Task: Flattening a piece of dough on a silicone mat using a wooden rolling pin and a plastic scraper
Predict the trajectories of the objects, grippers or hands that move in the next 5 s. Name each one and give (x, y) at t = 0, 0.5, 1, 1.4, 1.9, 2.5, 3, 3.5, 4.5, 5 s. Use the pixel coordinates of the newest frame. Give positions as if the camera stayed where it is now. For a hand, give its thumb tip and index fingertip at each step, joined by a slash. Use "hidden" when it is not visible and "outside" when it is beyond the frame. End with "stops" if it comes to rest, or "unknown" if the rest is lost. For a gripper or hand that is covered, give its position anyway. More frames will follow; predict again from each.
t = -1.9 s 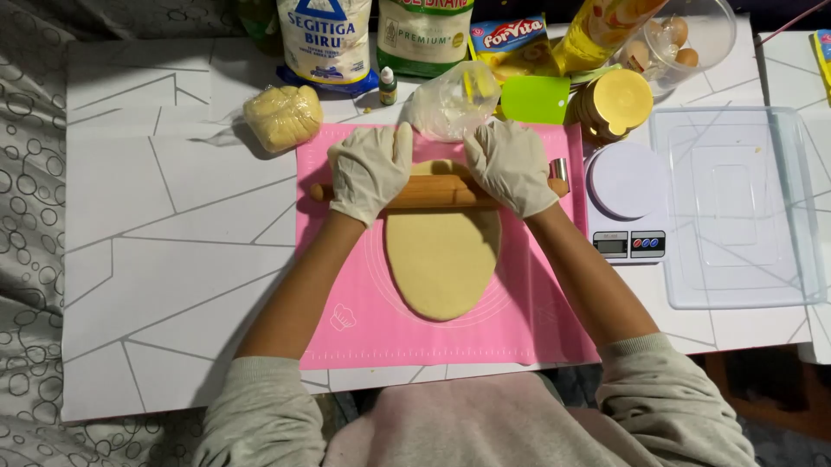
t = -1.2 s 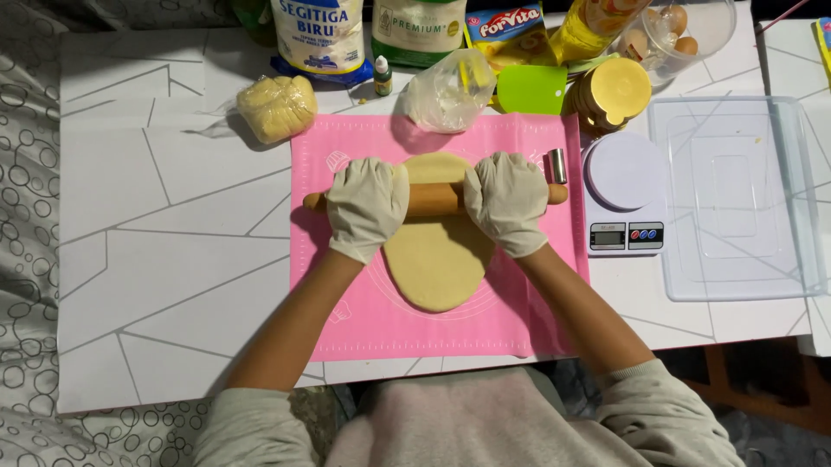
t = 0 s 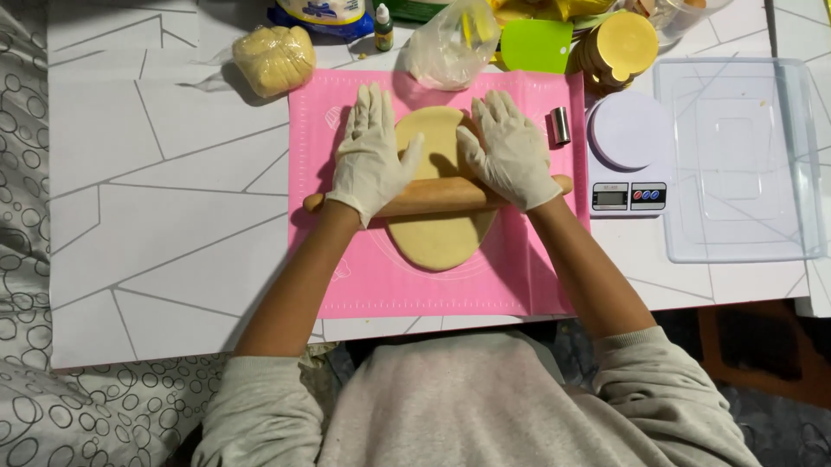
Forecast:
wooden rolling pin: (438, 195) (443, 269) (442, 242) (442, 188) (443, 203) (436, 140) (440, 172) (438, 115) (437, 121) (439, 161)
left hand: (419, 140)/(384, 96) (434, 288)/(413, 234) (430, 234)/(414, 181) (425, 121)/(397, 80) (421, 200)/(397, 173) (403, 63)/(380, 95) (415, 164)/(392, 172) (394, 19)/(376, 55) (391, 49)/(378, 84) (409, 89)/(374, 64)
right hand: (457, 134)/(475, 105) (465, 285)/(482, 230) (472, 238)/(478, 188) (478, 135)/(485, 130) (464, 212)/(474, 163) (467, 75)/(487, 92) (477, 156)/(486, 155) (471, 41)/(489, 55) (461, 77)/(482, 86) (474, 103)/(494, 121)

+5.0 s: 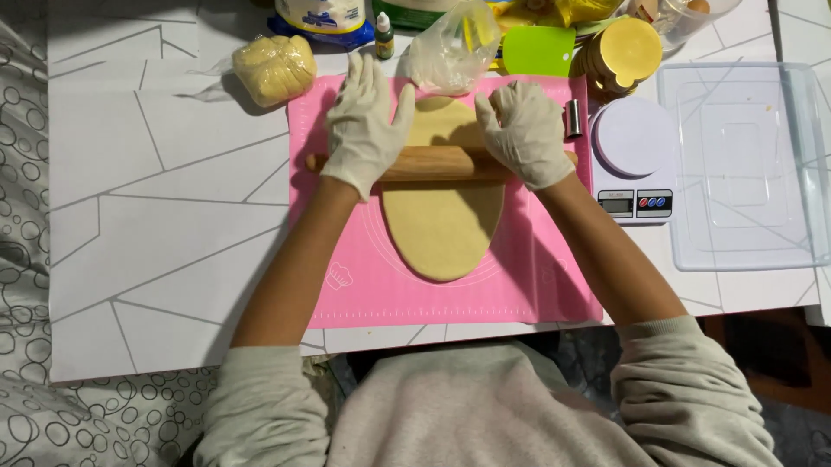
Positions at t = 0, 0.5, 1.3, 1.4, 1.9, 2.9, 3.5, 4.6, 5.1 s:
wooden rolling pin: (441, 163) (441, 190) (444, 268) (445, 260) (444, 283) (253, 181) (231, 172) (247, 177) (247, 177)
flattened sheet of dough: (441, 191) (441, 191) (441, 191) (441, 191) (441, 191) (441, 191) (441, 191) (441, 201) (443, 212)
left hand: (410, 90)/(375, 65) (429, 167)/(395, 114) (419, 298)/(407, 261) (417, 272)/(407, 244) (435, 254)/(410, 206) (276, 230)/(236, 233) (255, 197)/(211, 207) (402, 124)/(392, 97) (451, 157)/(460, 137)
right hand: (477, 104)/(498, 122) (457, 170)/(471, 130) (483, 301)/(489, 260) (494, 266)/(490, 239) (462, 248)/(462, 213) (534, 211)/(527, 235) (508, 181)/(506, 194) (448, 132)/(451, 115) (441, 143)/(449, 122)

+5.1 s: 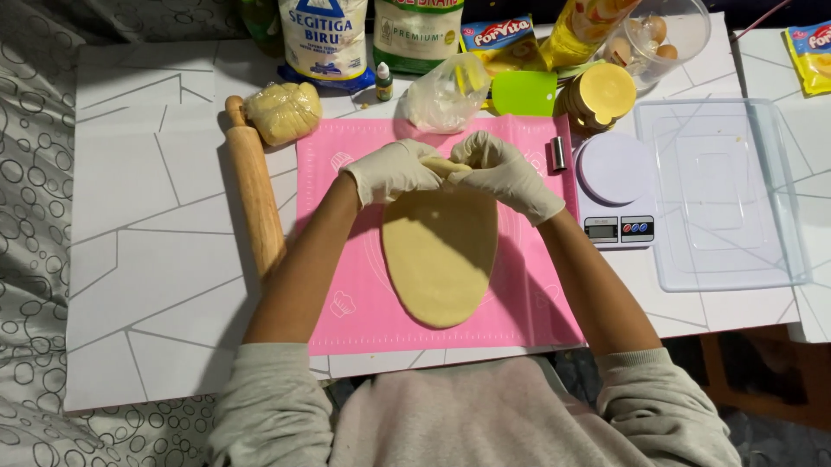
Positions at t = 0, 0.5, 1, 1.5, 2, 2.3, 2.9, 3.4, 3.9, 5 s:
flattened sheet of dough: (440, 240) (448, 255) (412, 228) (446, 234) (444, 233) (446, 231) (430, 227) stops
small metal cylinder cutter: (557, 154) (557, 154) (557, 154) (557, 154) (557, 154) (557, 154) (557, 154) (557, 154) (559, 149) (557, 126)
left hand: (447, 191)/(455, 173) (469, 226)/(476, 218) (375, 180)/(375, 182) (375, 223)/(378, 226) (387, 212)/(385, 206) (391, 213)/(386, 199) (376, 213)/(362, 185) (432, 227)/(429, 192) (486, 258)/(486, 216) (490, 251)/(491, 213)
right hand: (438, 179)/(444, 159) (485, 180)/(441, 216) (459, 269)/(456, 256) (515, 205)/(516, 210) (512, 219)/(512, 221) (495, 225)/(496, 213) (494, 215)/(495, 198) (448, 236)/(442, 196) (541, 161)/(565, 149) (521, 166)/(524, 169)

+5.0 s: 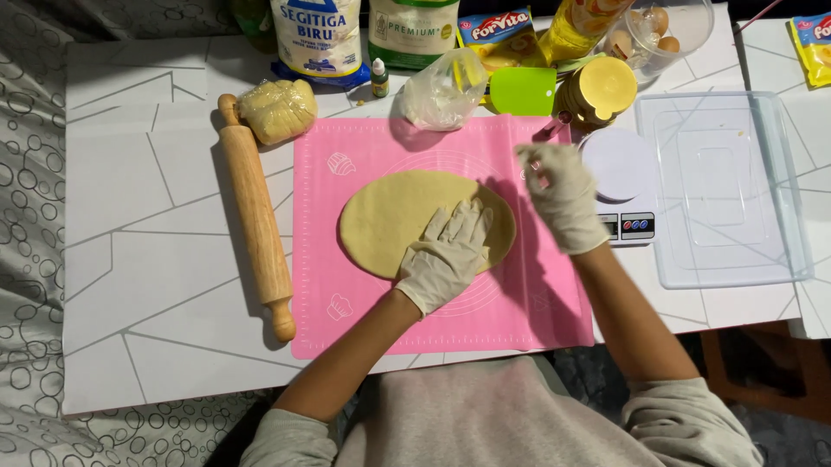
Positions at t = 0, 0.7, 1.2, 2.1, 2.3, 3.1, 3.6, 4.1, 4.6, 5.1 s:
wooden rolling pin: (256, 214) (256, 214) (246, 233) (415, 229) (413, 198) (418, 174) (419, 189) (419, 185) (420, 215) (421, 266)
left hand: (489, 253)/(489, 215) (350, 208)/(337, 180) (271, 222)/(239, 222) (377, 176)/(354, 138) (380, 124)/(366, 132) (370, 114)/(384, 94) (388, 151)/(371, 173) (384, 151)/(364, 171) (386, 165)/(374, 126) (402, 261)/(384, 219)
right hand: (519, 166)/(523, 170) (520, 160)/(520, 147) (527, 177)/(520, 172) (437, 220)/(451, 198) (439, 146)/(465, 161) (450, 122)/(473, 152) (452, 157)/(474, 184) (453, 150)/(461, 151) (431, 158)/(453, 125) (437, 255)/(455, 211)

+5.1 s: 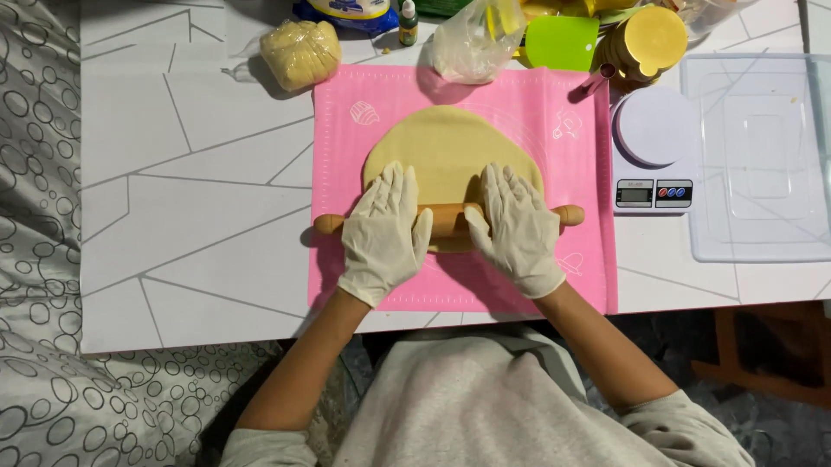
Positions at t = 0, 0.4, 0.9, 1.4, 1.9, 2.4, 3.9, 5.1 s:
wooden rolling pin: (448, 221) (446, 196) (448, 245) (446, 214) (472, 216) (477, 166) (473, 114) (472, 139)
left hand: (428, 214)/(412, 169) (428, 158)/(405, 119) (440, 260)/(415, 207) (450, 196)/(415, 148) (458, 236)/(448, 180) (465, 104)/(429, 122) (447, 29)/(423, 62) (451, 110)/(438, 89)
right hand: (465, 210)/(487, 165) (451, 161)/(485, 121) (454, 262)/(483, 213) (459, 211)/(471, 168) (498, 242)/(499, 192) (512, 105)/(533, 118) (506, 60)/(521, 75) (486, 125)/(500, 121)

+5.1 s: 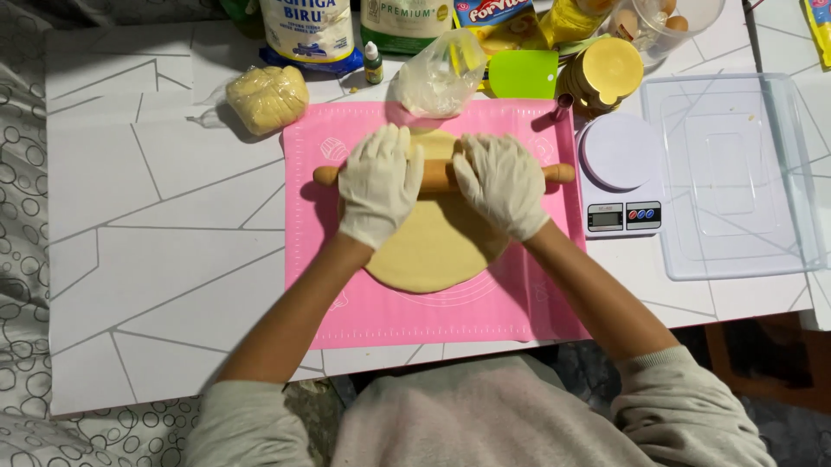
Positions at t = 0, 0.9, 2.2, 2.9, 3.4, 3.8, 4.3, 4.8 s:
wooden rolling pin: (443, 175) (450, 272) (380, 229) (377, 191) (375, 168) (372, 151) (371, 140) (371, 179)
left hand: (419, 149)/(405, 130) (443, 266)/(419, 218) (363, 240)/(347, 193) (336, 154)/(320, 174) (338, 115)/(322, 144) (338, 104)/(323, 115) (335, 81)/(326, 119) (348, 158)/(333, 178)
right hand: (455, 161)/(470, 155) (466, 268)/(480, 221) (403, 238)/(407, 209) (405, 151)/(442, 176) (401, 136)/(422, 146) (399, 116)/(417, 121) (405, 101)/(422, 106) (397, 187)/(403, 150)

